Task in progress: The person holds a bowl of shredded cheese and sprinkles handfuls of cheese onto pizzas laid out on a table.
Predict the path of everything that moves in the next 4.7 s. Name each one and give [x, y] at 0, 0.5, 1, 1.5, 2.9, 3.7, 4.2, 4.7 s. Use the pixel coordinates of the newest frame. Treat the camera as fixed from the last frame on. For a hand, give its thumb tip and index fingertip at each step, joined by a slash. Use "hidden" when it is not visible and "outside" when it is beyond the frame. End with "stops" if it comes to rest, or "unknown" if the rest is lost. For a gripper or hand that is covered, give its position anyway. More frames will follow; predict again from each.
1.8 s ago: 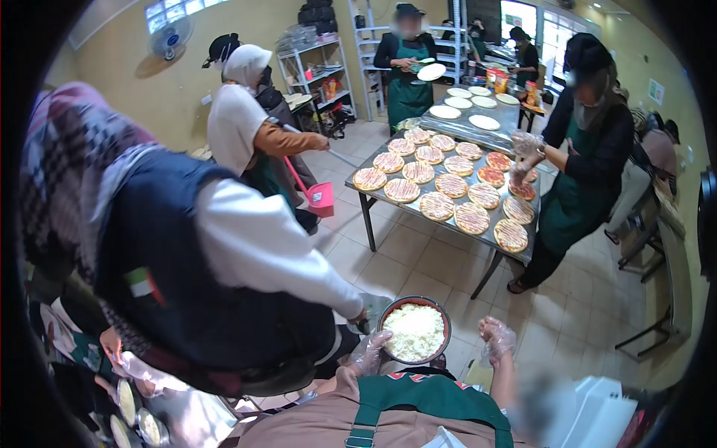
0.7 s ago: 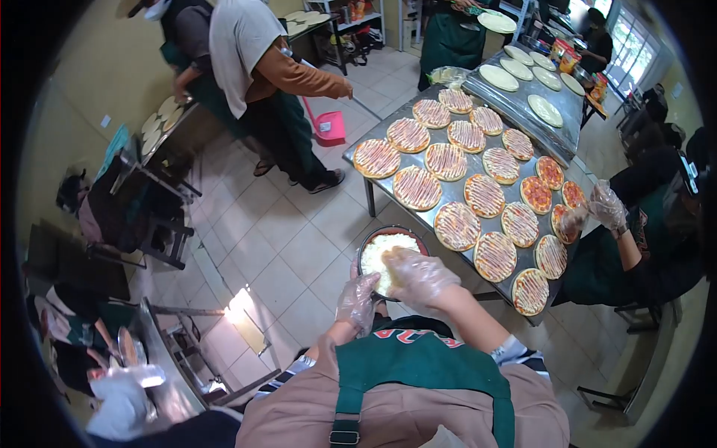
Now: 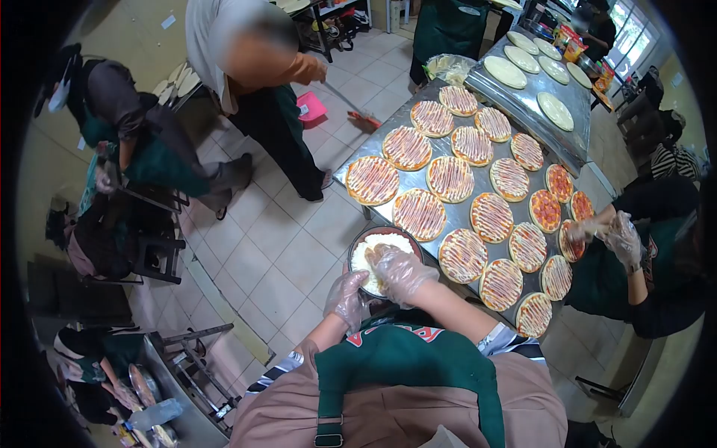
dark round bowl of shredded cheese: [384, 262] [418, 208] [393, 206] [340, 217] [353, 209] [325, 152] [324, 147] [335, 143]
left hand: [363, 272]/[366, 267] [400, 212]/[404, 212] [376, 211]/[383, 211] [323, 229]/[327, 227] [336, 218]/[341, 213] [305, 152]/[314, 158] [303, 146]/[314, 151] [315, 140]/[326, 145]
right hand: [381, 283]/[370, 253] [425, 200]/[422, 193] [462, 168]/[457, 164] [452, 181]/[451, 180] [456, 174]/[455, 169] [447, 164]/[450, 162] [471, 165]/[475, 165] [473, 174]/[477, 174]

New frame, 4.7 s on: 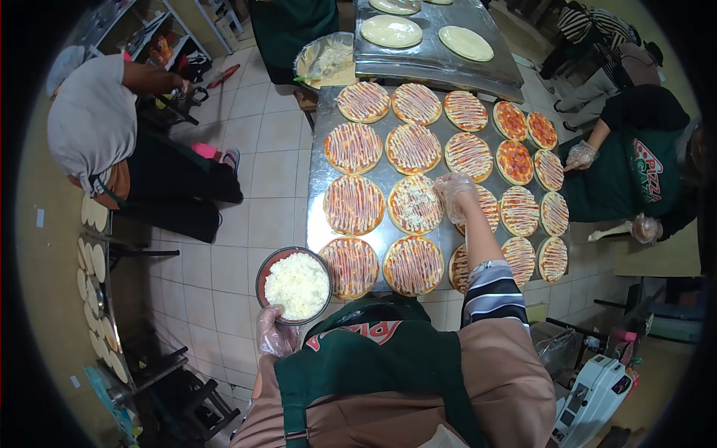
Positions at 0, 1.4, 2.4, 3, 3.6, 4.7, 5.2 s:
dark round bowl of shredded cheese: [294, 286] [315, 269] [365, 241] [344, 251] [345, 252] [334, 257] [332, 261]
left hand: [277, 307]/[286, 291] [299, 289]/[306, 275] [350, 259]/[352, 246] [327, 271]/[333, 257] [328, 270]/[334, 259] [317, 279]/[325, 265] [314, 284]/[322, 271]
right hand: [438, 187]/[440, 182] [427, 207]/[433, 206] [390, 236]/[383, 229] [425, 208]/[428, 203] [442, 217]/[444, 215] [422, 183]/[425, 180] [406, 206]/[405, 201]

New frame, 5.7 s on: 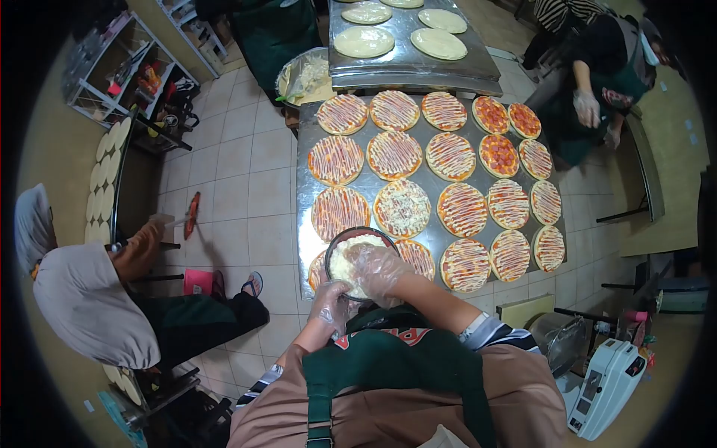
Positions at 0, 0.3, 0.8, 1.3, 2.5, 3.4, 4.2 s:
dark round bowl of shredded cheese: [362, 263] [401, 259] [454, 243] [452, 241] [391, 279] [390, 285] [400, 289]
left hand: [343, 285]/[349, 274] [383, 282]/[388, 271] [446, 268]/[435, 245] [445, 260]/[435, 244] [379, 305]/[380, 286] [378, 315]/[383, 306] [387, 317]/[390, 309]
right hand: [359, 277]/[353, 253] [406, 279]/[393, 250] [473, 240]/[460, 230] [483, 210]/[474, 201] [472, 202]/[474, 195] [482, 193]/[483, 189] [460, 192]/[457, 189]

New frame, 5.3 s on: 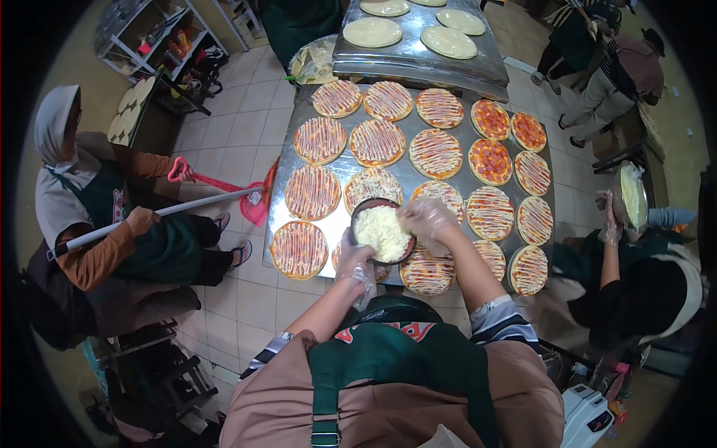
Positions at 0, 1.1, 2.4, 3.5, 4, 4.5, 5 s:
dark round bowl of shredded cheese: [382, 232] [404, 228] [341, 238] [356, 250] [384, 256] [418, 269] [425, 285]
left hand: [374, 252]/[353, 228] [397, 246]/[382, 225] [321, 257]/[331, 242] [340, 272]/[347, 257] [373, 282]/[368, 262] [396, 289]/[408, 278] [397, 298]/[411, 286]
right hand: [404, 221]/[407, 216] [451, 222]/[445, 207] [455, 230]/[458, 226] [460, 195]/[465, 192] [429, 230]/[423, 222] [411, 289]/[422, 263] [416, 306]/[416, 284]

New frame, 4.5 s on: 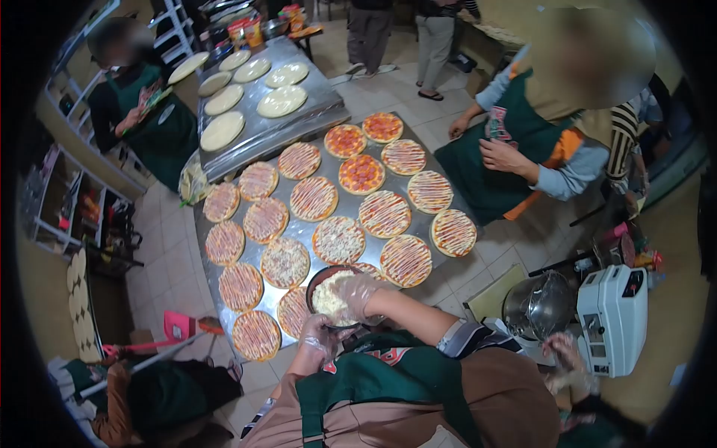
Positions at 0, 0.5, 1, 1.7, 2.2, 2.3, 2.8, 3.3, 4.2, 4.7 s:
dark round bowl of shredded cheese: [338, 296] [352, 304] [340, 312] [367, 278] [369, 258] [358, 268] [342, 288] [345, 279] [337, 287] [337, 288]
left hand: [328, 320]/[338, 307] [334, 327]/[343, 312] [324, 337]/[335, 316] [362, 298]/[365, 286] [369, 279]/[357, 266] [362, 288]/[356, 277] [342, 310]/[341, 299] [345, 301]/[345, 288] [337, 311]/[337, 294] [338, 311]/[336, 296]
right hand: [339, 314]/[338, 289] [358, 324]/[347, 308] [340, 320]/[333, 312] [371, 264]/[364, 256] [392, 203]/[388, 202] [386, 212]/[383, 211] [391, 202]/[381, 194] [396, 199]/[395, 193] [395, 191]/[391, 191] [386, 202]/[381, 196]

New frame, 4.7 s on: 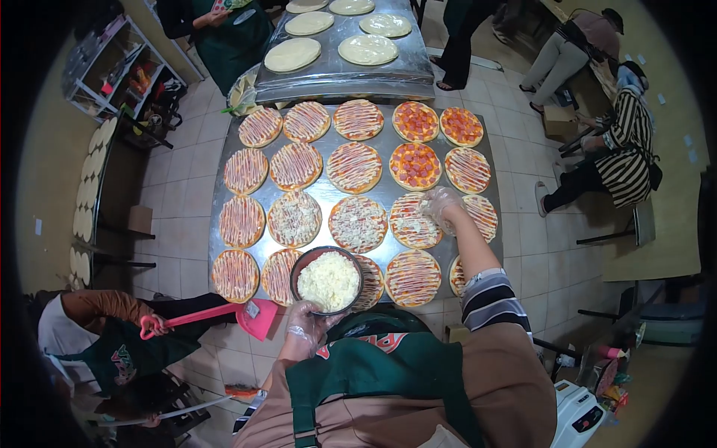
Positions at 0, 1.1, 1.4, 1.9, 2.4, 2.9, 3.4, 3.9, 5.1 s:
dark round bowl of shredded cheese: [327, 281] [336, 272] [355, 262] [372, 257] [356, 265] [333, 271] [338, 271] [338, 272] [367, 278]
left hand: [316, 308]/[324, 286] [328, 297]/[314, 278] [346, 288]/[324, 264] [366, 280]/[361, 259] [348, 286]/[348, 268] [326, 296]/[329, 279] [329, 296]/[334, 277] [329, 297]/[335, 278] [360, 301]/[354, 281]
right hand: [426, 212]/[423, 202] [413, 207]/[409, 201] [367, 263]/[365, 248] [374, 259]/[370, 249] [429, 237]/[431, 231] [427, 243]/[424, 235] [422, 240]/[425, 233] [437, 238]/[439, 234] [406, 246]/[400, 244]

